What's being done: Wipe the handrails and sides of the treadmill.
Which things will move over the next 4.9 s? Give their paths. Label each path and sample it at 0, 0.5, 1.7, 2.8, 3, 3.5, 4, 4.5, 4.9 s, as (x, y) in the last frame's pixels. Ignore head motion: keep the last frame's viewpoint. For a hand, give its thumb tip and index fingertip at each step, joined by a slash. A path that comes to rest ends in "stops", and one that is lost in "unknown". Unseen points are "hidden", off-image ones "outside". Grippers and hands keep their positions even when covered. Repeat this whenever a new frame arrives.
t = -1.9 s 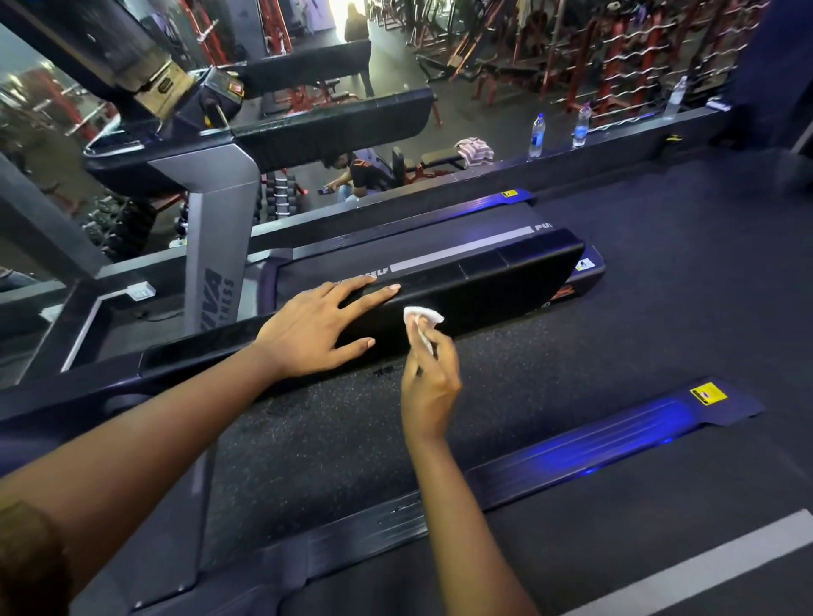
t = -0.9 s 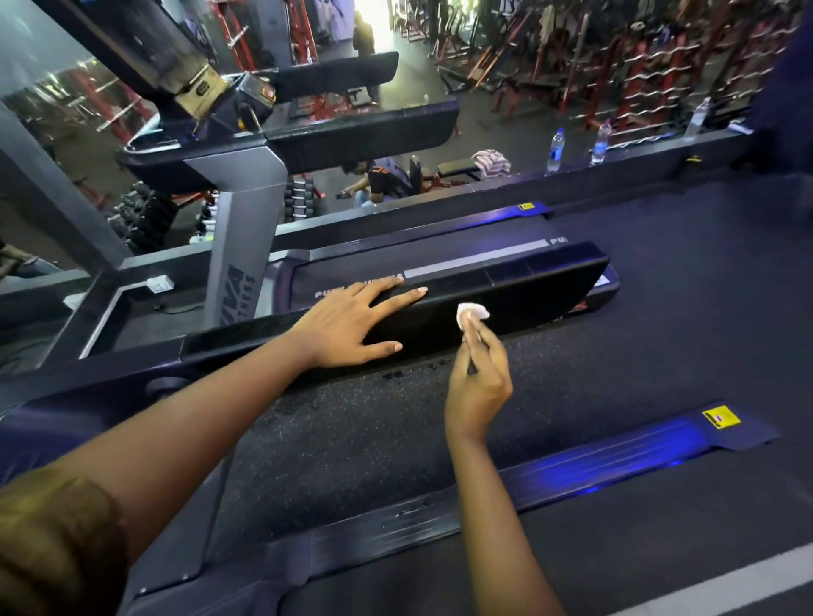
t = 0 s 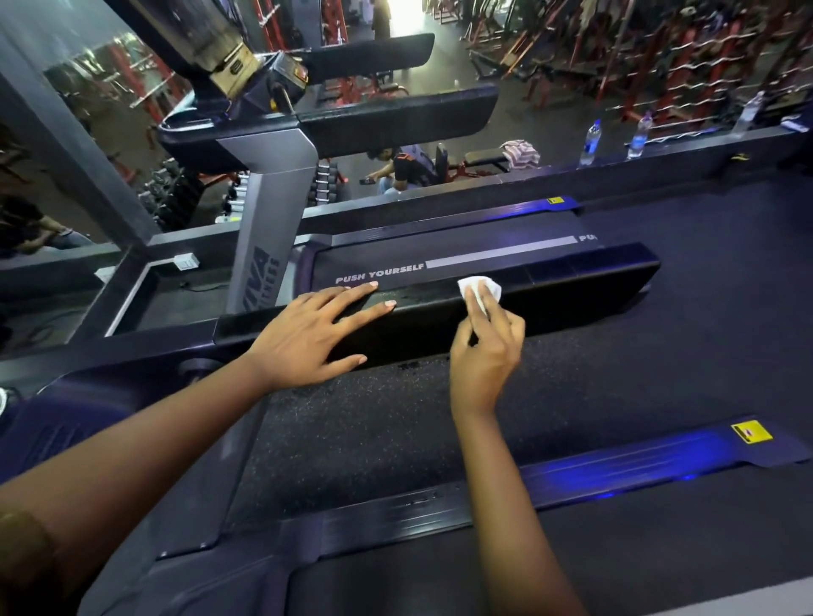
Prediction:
small white cleaning wipe: (479, 288) (486, 285) (444, 324) (363, 361) (353, 356) (351, 306) (350, 301) (265, 343) (281, 348)
left hand: (367, 353)/(384, 294) (368, 355)/(387, 295) (331, 370)/(345, 306) (333, 371)/(345, 306) (324, 377)/(334, 305) (257, 401)/(223, 319) (259, 404)/(222, 318) (256, 403)/(235, 315) (254, 404)/(236, 316)
right hand: (475, 319)/(478, 290) (481, 317)/(478, 287) (444, 349)/(440, 327) (371, 388)/(355, 357) (367, 382)/(350, 355) (353, 351)/(338, 316) (356, 339)/(336, 309) (296, 363)/(269, 348) (302, 365)/(284, 354)

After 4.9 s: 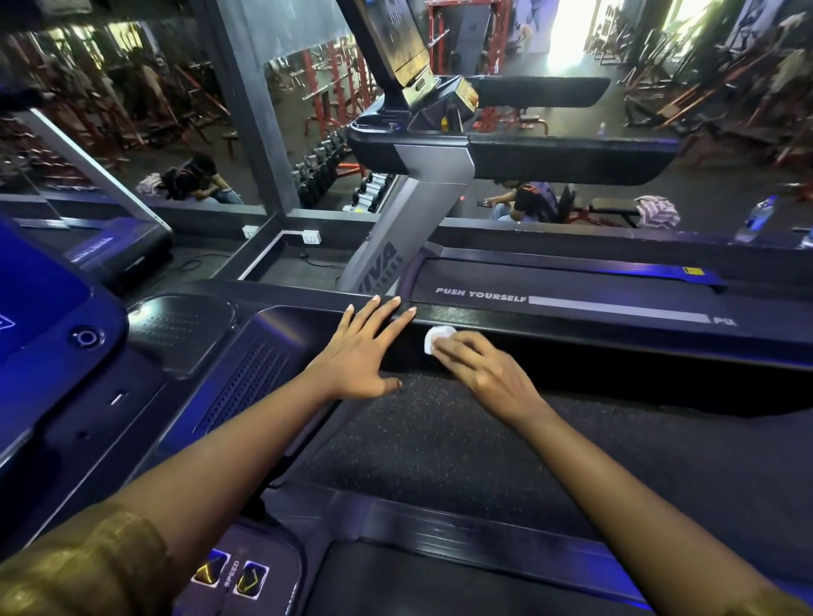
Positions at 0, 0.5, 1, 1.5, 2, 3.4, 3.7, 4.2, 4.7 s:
small white cleaning wipe: (440, 339) (480, 368) (510, 375) (526, 383) (568, 359) (778, 453) outside (808, 405) outside
left hand: (402, 379)/(411, 301) (402, 380)/(412, 300) (403, 379)/(413, 300) (417, 390)/(442, 318) (518, 378)/(544, 311) (646, 404)/(686, 338) (769, 413)/outside (789, 416)/outside (789, 420)/outside
right hand: (455, 359)/(438, 345) (492, 386)/(480, 375) (527, 399)/(508, 375) (543, 411)/(522, 380) (581, 391)/(566, 362) (780, 475)/(784, 446) outside (800, 411)/outside outside

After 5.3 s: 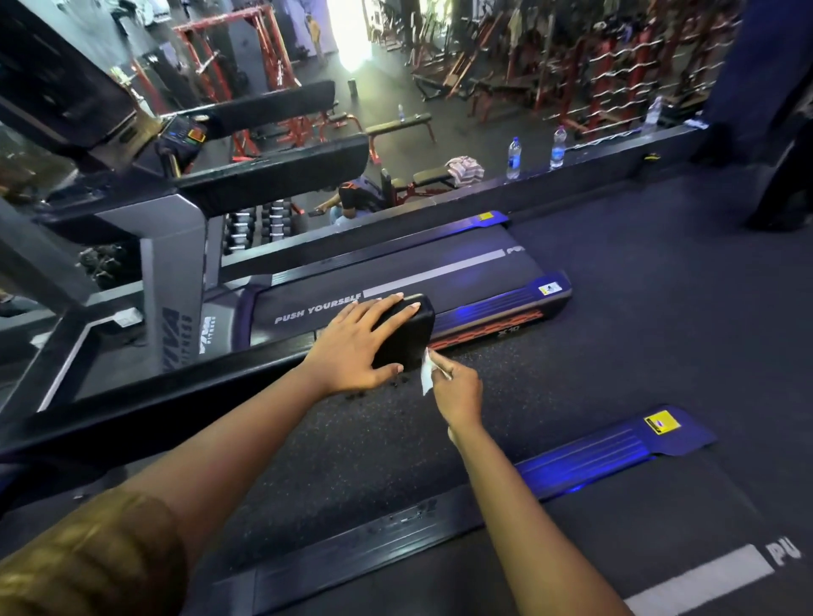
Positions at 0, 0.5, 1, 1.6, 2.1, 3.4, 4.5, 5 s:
small white cleaning wipe: (429, 371) (504, 460) (780, 594) outside outside (810, 300) (583, 261) (500, 282)
left hand: (404, 366)/(408, 304) (456, 430)/(464, 371) (649, 533)/(649, 498) outside outside (773, 334)/(745, 332) (614, 299)/(602, 311) (547, 307)/(539, 329)
right hand: (436, 370)/(430, 350) (509, 459)/(501, 438) outside/(760, 575) outside outside outside/(799, 299) (584, 258)/(580, 264) (500, 278)/(498, 285)

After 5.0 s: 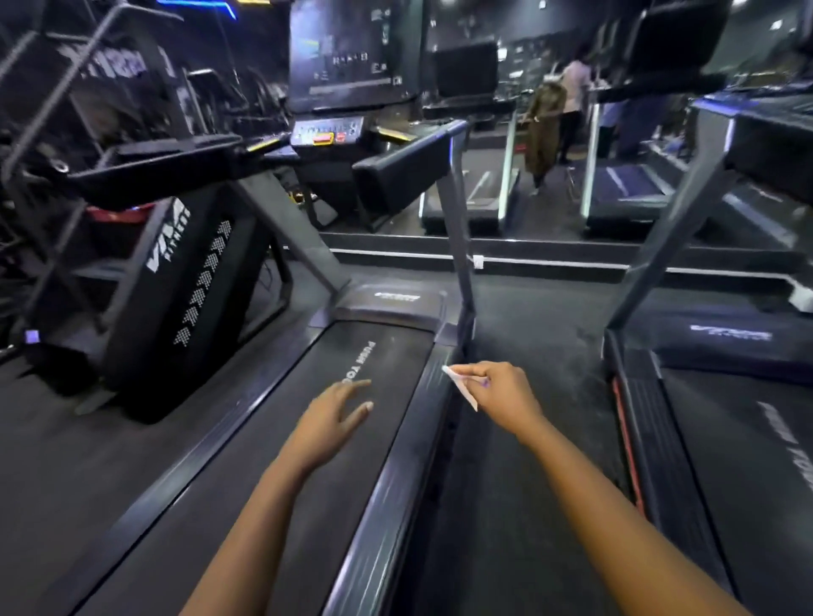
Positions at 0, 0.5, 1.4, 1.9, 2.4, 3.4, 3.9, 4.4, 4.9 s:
small white cleaning wipe: (461, 384) (443, 212) (394, 156) (398, 177) (415, 192) (420, 181) (410, 147) (399, 146) (419, 144)
left hand: (376, 412)/(366, 393) (407, 224)/(384, 177) (386, 195)/(373, 160) (407, 160)/(388, 144) (407, 167)/(386, 153) (403, 173)/(399, 139) (415, 166)/(410, 136) stops
right hand: (468, 383)/(455, 373) (446, 207)/(436, 197) (404, 171)/(392, 156) (399, 201)/(396, 172) (411, 213)/(415, 189) (416, 207)/(424, 178) (420, 168)/(409, 148) (407, 156)/(394, 147) (430, 167)/(419, 144)

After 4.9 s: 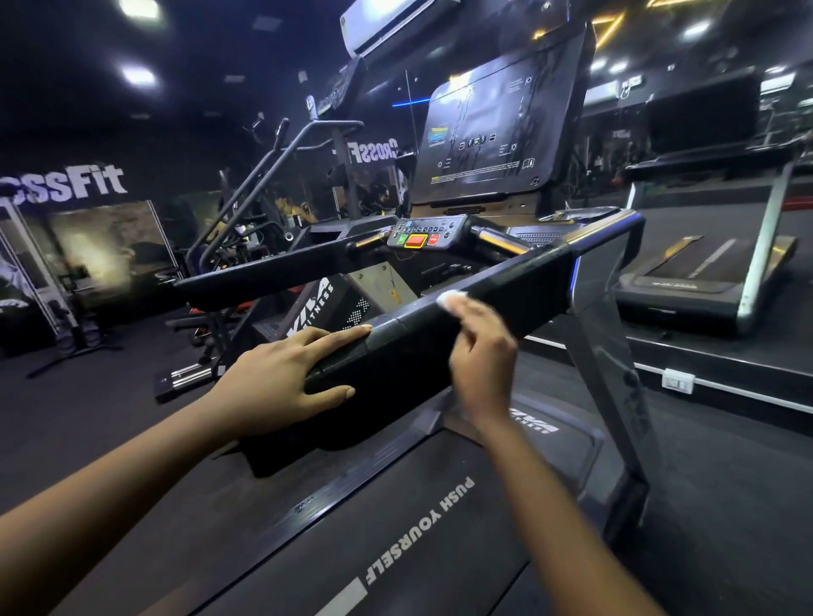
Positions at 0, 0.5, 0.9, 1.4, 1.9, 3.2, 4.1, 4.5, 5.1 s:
small white cleaning wipe: (451, 300) (470, 365) (410, 352) (415, 338) (509, 334) (505, 310) (514, 259) (485, 273) (490, 285)
left hand: (349, 393)/(372, 318) (353, 396)/(372, 321) (351, 396)/(374, 321) (365, 396)/(381, 313) (409, 365)/(426, 294) (410, 366)/(423, 290) (463, 346)/(470, 278) (468, 342)/(475, 278) (472, 341)/(476, 274)
right hand: (467, 340)/(449, 300) (465, 397)/(467, 365) (412, 384)/(409, 352) (422, 368)/(419, 337) (503, 358)/(506, 330) (505, 333)/(505, 308) (534, 276)/(510, 261) (507, 282)/(479, 274) (518, 309)/(495, 279)

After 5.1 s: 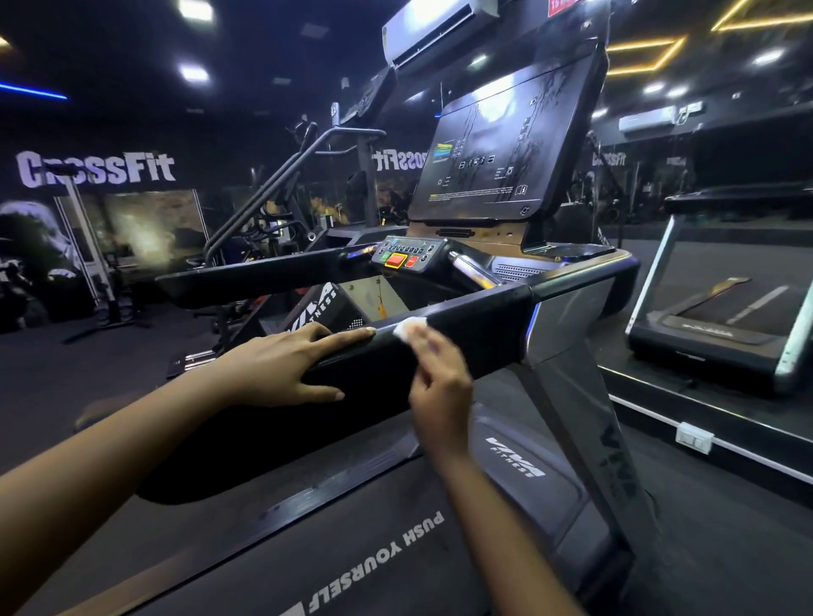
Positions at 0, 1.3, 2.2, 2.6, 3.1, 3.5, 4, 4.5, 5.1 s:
small white cleaning wipe: (409, 329) (472, 341) (461, 306) (510, 286) (479, 290) (526, 297) (515, 367) (477, 378) (445, 392)
left hand: (351, 398)/(372, 319) (387, 379)/(411, 310) (404, 371)/(427, 303) (426, 363)/(447, 297) (425, 363)/(446, 297) (425, 363)/(446, 298) (425, 360)/(446, 295) (423, 362)/(445, 297) (284, 416)/(317, 343)
right hand: (435, 360)/(417, 323) (469, 374)/(470, 341) (479, 331)/(470, 304) (517, 310)/(502, 289) (505, 296)/(479, 287) (532, 328)/(522, 298) (512, 394)/(513, 362) (469, 398)/(478, 373) (433, 417)/(442, 385)

